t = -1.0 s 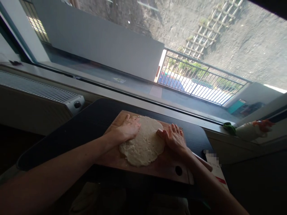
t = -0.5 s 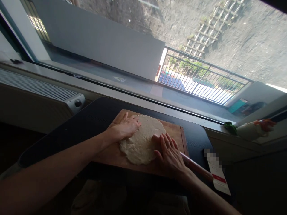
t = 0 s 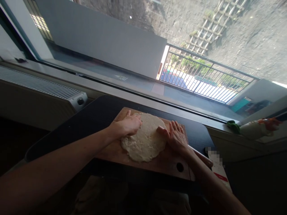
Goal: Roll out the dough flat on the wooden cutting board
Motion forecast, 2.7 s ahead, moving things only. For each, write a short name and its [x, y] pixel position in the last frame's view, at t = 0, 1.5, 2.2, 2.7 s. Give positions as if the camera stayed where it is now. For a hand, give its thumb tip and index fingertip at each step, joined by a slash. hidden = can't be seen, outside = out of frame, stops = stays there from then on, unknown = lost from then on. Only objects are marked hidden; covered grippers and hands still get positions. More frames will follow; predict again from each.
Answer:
wooden rolling pin: [184, 146] [184, 157] [183, 156] [185, 141]
left hand: [136, 128]/[140, 128] [132, 137]/[139, 133] [140, 122]/[141, 122] [152, 119]/[146, 116]
right hand: [163, 137]/[168, 128] [160, 143]/[166, 130] [161, 145]/[166, 131] [174, 138]/[174, 135]

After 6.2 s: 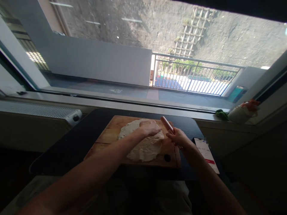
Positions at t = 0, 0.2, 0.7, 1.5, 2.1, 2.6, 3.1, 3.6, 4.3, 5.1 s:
flat round sheet of dough: [141, 141] [141, 140] [134, 142] stops
wooden rolling pin: [174, 134] [175, 136] [181, 148] [169, 131] [165, 137] [167, 130] [164, 134] [163, 131] [163, 131] [163, 134]
left hand: [158, 128]/[153, 128] [143, 124]/[138, 120] [127, 126]/[125, 125] [129, 131]/[133, 127] stops
right hand: [167, 133]/[170, 134] [167, 134]/[170, 137] [171, 147]/[170, 144] [148, 125]/[152, 123] [142, 131]/[147, 121] [146, 122]/[151, 120] [141, 127]/[145, 120] [141, 126]/[145, 118] [139, 122]/[143, 118] [146, 128]/[147, 124]

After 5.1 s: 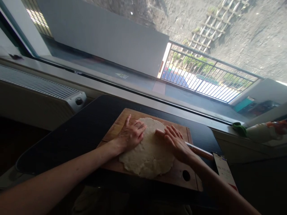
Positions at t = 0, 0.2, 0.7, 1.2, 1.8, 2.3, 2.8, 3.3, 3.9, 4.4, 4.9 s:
flat round sheet of dough: [147, 148] [147, 148] [148, 148] [148, 147] [148, 146] [148, 147] [148, 148] [145, 148] [146, 146] [145, 141] [145, 136]
wooden rolling pin: [184, 145] [183, 137] [183, 138] [191, 146] [188, 138] [187, 135] [186, 133] [188, 137] [196, 151] [199, 152] [196, 150]
left hand: [143, 133]/[148, 128] [143, 133]/[147, 128] [144, 133]/[148, 128] [143, 133]/[148, 128] [144, 133]/[148, 128] [144, 133]/[148, 129] [143, 132]/[148, 128] [155, 124]/[152, 121] [158, 128]/[157, 126] unknown
right hand: [164, 133]/[163, 127] [167, 124]/[169, 121] [167, 131]/[164, 127] [174, 133]/[170, 128] [168, 120]/[169, 116] [168, 116]/[169, 114] [167, 113]/[169, 112] [169, 120]/[170, 115] [191, 154]/[187, 150] [190, 151]/[187, 147] [186, 147]/[186, 146]

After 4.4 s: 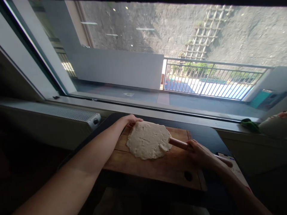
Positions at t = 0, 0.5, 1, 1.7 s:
flat round sheet of dough: [148, 146] [148, 142] [146, 141] [145, 141]

